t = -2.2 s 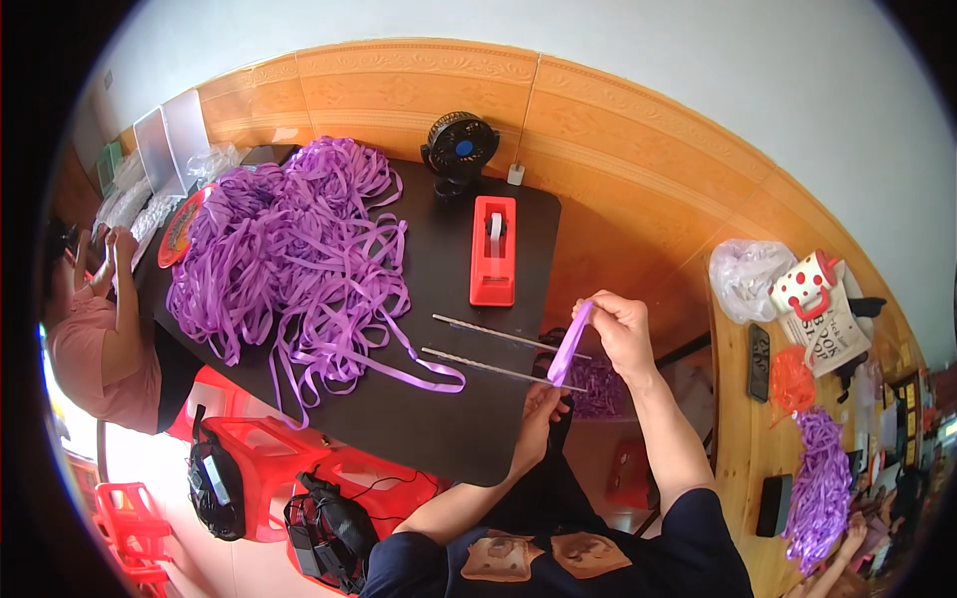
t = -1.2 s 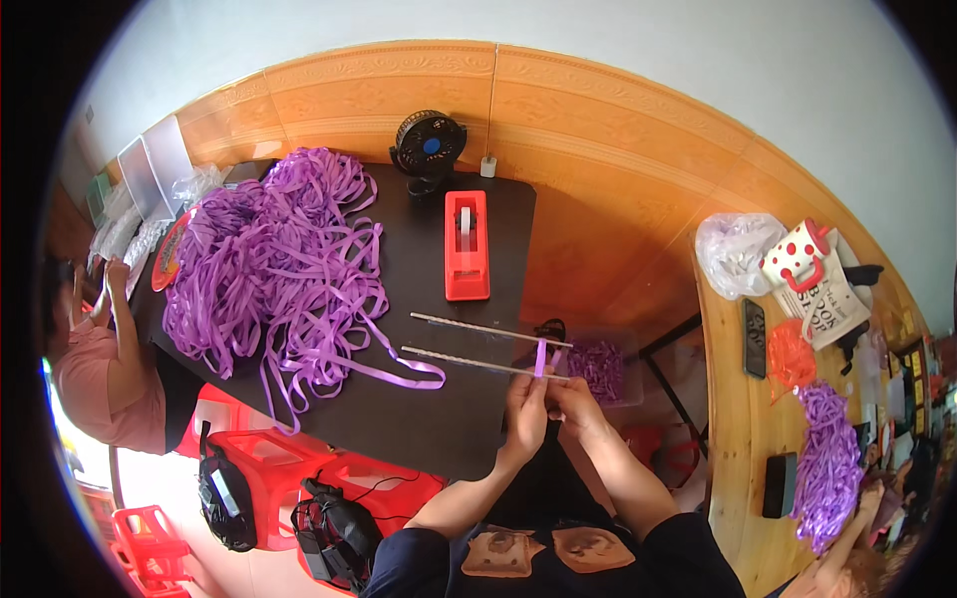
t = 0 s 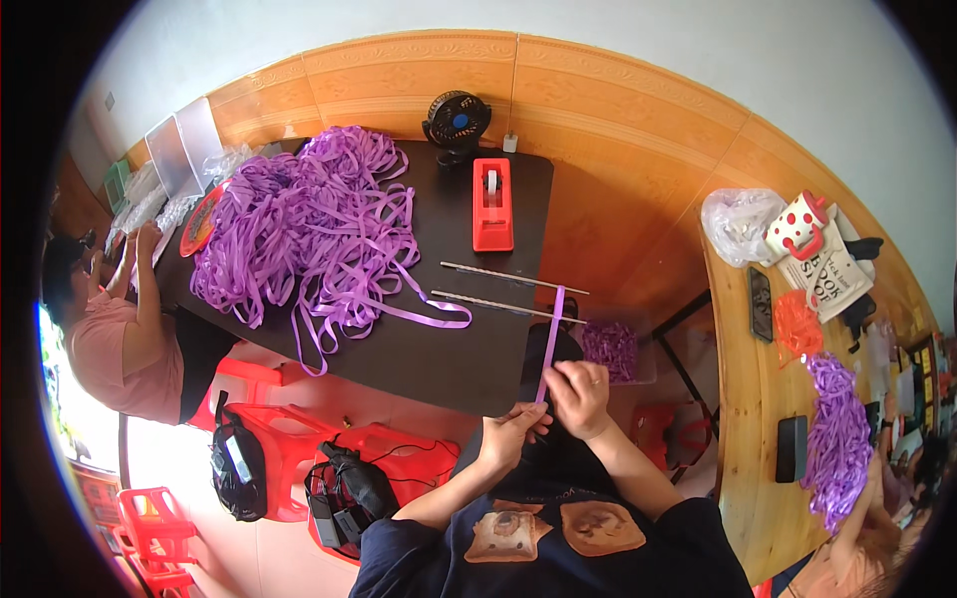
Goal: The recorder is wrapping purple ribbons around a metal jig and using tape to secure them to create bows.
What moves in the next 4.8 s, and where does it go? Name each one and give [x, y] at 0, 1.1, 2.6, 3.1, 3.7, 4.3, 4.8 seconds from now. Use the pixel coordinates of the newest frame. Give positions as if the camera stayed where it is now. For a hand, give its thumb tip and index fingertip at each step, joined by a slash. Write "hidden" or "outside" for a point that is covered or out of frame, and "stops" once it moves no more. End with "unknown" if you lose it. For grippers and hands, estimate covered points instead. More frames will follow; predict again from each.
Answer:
purple ribbon: [552, 341] [569, 293] [552, 307] [552, 308] [557, 309] stops
left hand: [537, 406]/[542, 409] [566, 338]/[563, 324] [552, 326]/[559, 317] [525, 311]/[550, 323] [527, 307]/[559, 320] [534, 305]/[568, 323] [544, 305]/[576, 316]
right hand: [555, 386]/[551, 374] [570, 260]/[573, 262] [554, 340]/[551, 342] [550, 333]/[545, 339] [569, 336]/[564, 338] [513, 215]/[515, 222] [502, 201]/[501, 204]

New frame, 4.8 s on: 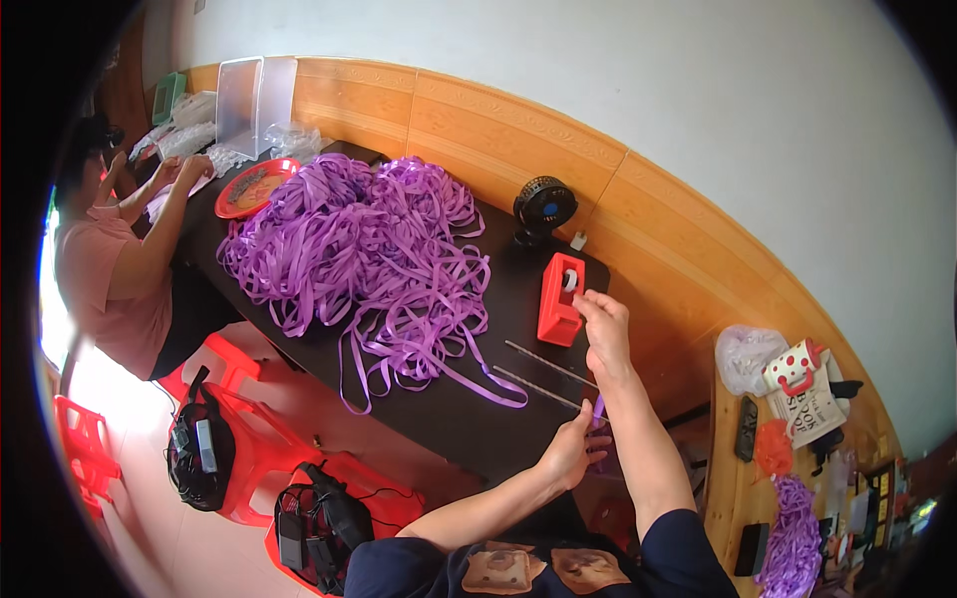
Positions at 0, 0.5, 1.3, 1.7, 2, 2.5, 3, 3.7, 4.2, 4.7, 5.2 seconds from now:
piece of clear tape: [570, 296] [569, 317] [566, 331] [582, 344] [608, 393] [597, 405] [595, 406] [589, 410] hidden hidden hidden
right hand: [574, 301]/[572, 303] [567, 333]/[563, 336] [562, 341]/[561, 345] [582, 352]/[582, 354] [617, 399]/[617, 408] [601, 409]/[605, 417] [599, 410]/[602, 414] [590, 408]/[601, 414] [589, 402]/[607, 406] [590, 401]/[605, 408] [619, 408]/[609, 404]

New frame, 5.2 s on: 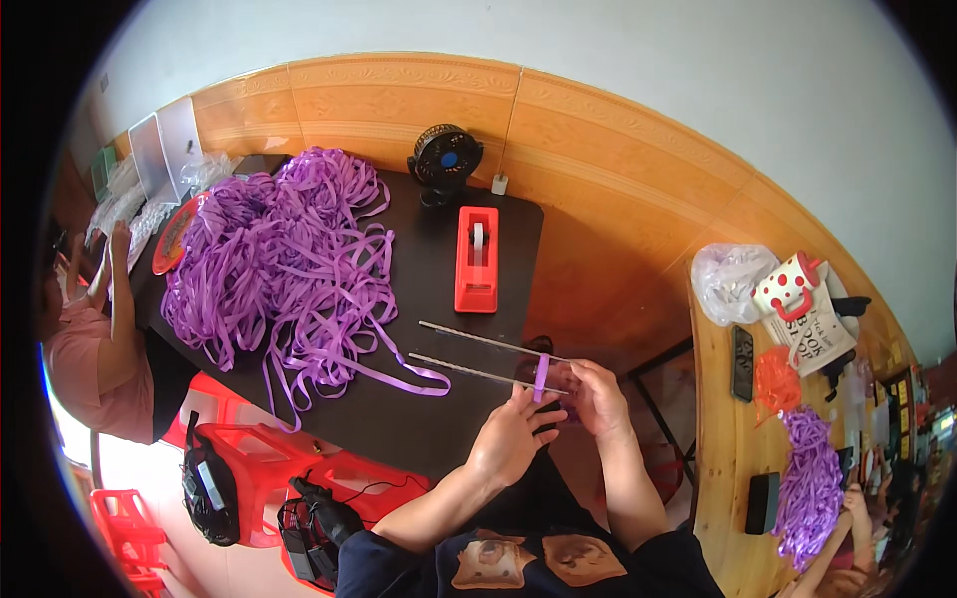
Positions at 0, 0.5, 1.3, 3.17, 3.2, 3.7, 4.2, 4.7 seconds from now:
right hand: [574, 368]/[563, 365] [576, 348]/[529, 333] [573, 363]/[551, 339] [549, 369]/[552, 337] [548, 369]/[552, 337] [550, 365]/[536, 340] [578, 344]/[529, 334] [558, 364]/[572, 350]

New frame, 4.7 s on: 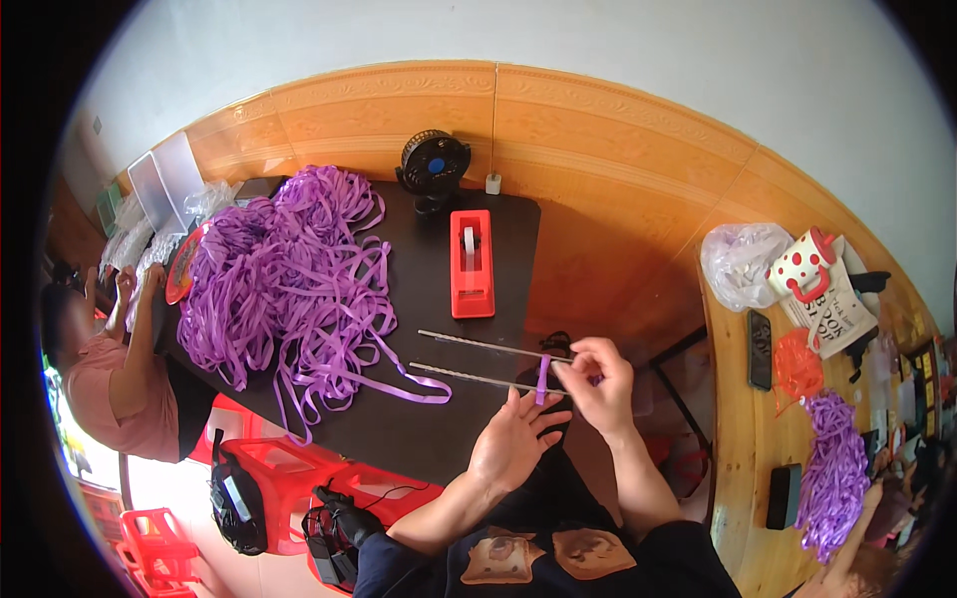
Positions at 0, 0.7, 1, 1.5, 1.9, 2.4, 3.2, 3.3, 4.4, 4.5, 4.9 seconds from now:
purple ribbon: [543, 380] [546, 379] [545, 381] [544, 379] [544, 380] [543, 379] [611, 381] [639, 366] hidden hidden hidden
purple ribbon: [416, 396] [416, 396] [416, 396] [416, 396] [416, 396] [416, 396] [416, 396] [416, 396] [449, 421] [483, 451] [578, 460]
left hand: [511, 392]/[552, 391] [514, 390]/[556, 389] [514, 391]/[555, 391] [513, 392]/[553, 391] [513, 391]/[549, 391] [514, 390]/[553, 390] [491, 449]/[507, 441] [407, 400]/[411, 387] [479, 441]/[478, 430] [503, 459]/[504, 444] [562, 488]/[579, 473]
right hand: [562, 365]/[576, 350] [553, 360]/[558, 346] [556, 363]/[568, 352] [576, 366]/[584, 362] [565, 374]/[568, 364] [560, 365]/[564, 346] [607, 367]/[616, 352] [637, 354]/[641, 345] [508, 441]/[505, 404] [535, 455]/[529, 420] [612, 440]/[606, 439]

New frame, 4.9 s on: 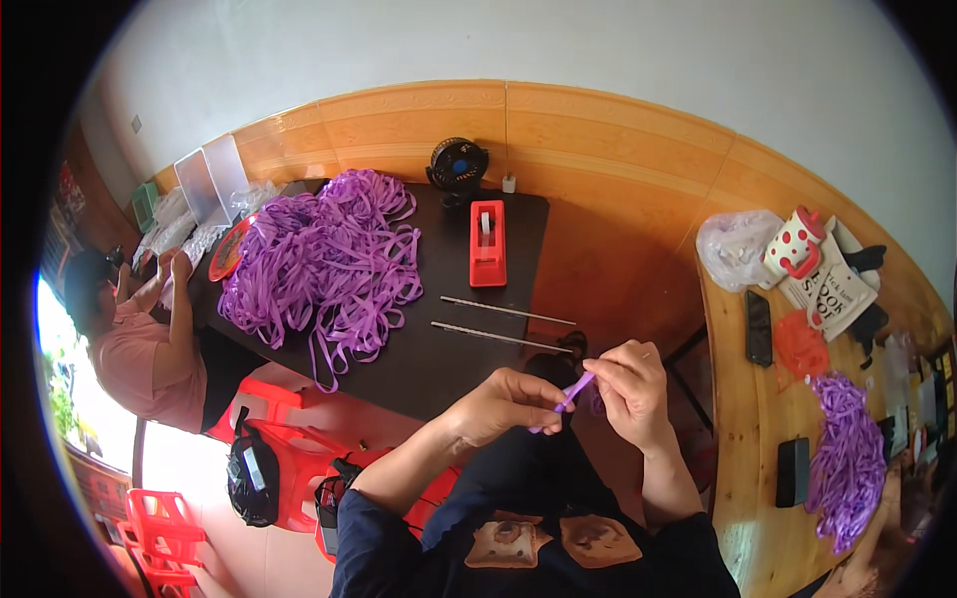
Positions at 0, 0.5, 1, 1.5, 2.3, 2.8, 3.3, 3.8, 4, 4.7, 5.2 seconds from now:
purple ribbon: [570, 395] [581, 366] [550, 341] [551, 376] [531, 387] [536, 398] [537, 393] [533, 392] [533, 397] [535, 396] [537, 406]
left hand: [556, 421]/[571, 408] [572, 383]/[582, 382] [546, 361]/[551, 355] [549, 410]/[558, 407] [505, 450]/[522, 446] [522, 478]/[527, 452] [529, 476]/[531, 472] [505, 459]/[513, 441] [521, 480]/[526, 461] [519, 474]/[522, 467] [526, 459]/[532, 445]
right hand: [601, 377]/[592, 369] [605, 331]/[598, 324] [563, 303]/[559, 296] [539, 378]/[539, 372] [536, 449]/[531, 458] [523, 479]/[519, 486] [524, 479]/[520, 485] [522, 476]/[520, 485] [522, 470]/[521, 484] [525, 465]/[529, 464] [514, 484]/[514, 475]

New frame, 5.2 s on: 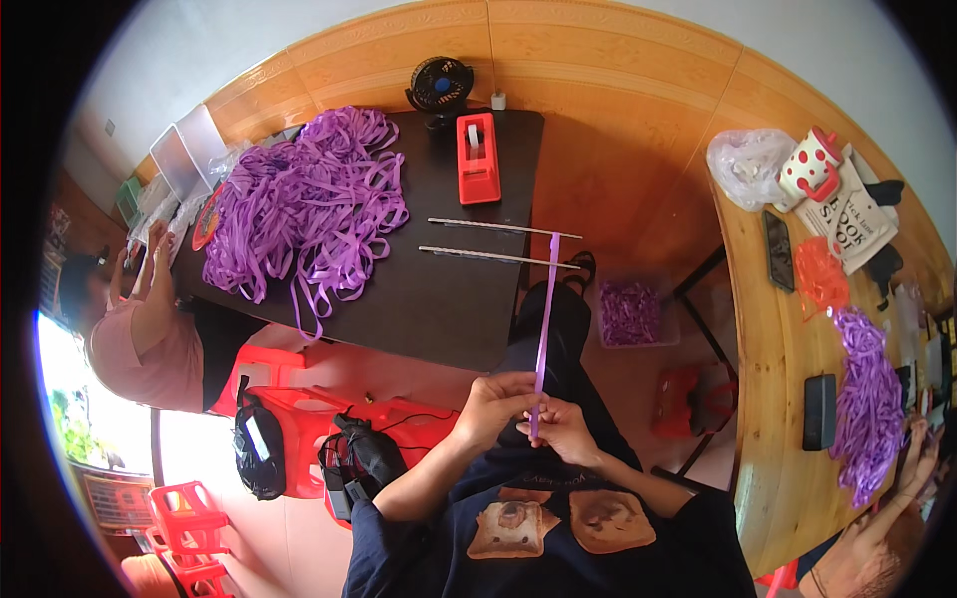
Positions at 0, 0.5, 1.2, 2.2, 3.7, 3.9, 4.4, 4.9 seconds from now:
purple ribbon: [544, 336] [561, 332] [633, 358] [576, 403] [582, 317] [574, 263] [555, 260] [559, 298]
left hand: [535, 397]/[541, 380] [565, 340]/[568, 340] [618, 298]/[627, 302] [577, 396]/[583, 403] [585, 305]/[591, 305] [567, 283]/[573, 278] [554, 275]/[556, 269] [567, 357]/[572, 355]
right hand: [523, 426]/[523, 416] [553, 420]/[561, 414] [639, 407]/[643, 402] [596, 403]/[594, 391] [606, 263]/[604, 252] [588, 233]/[585, 222] [552, 238]/[551, 230] [548, 311]/[548, 310]

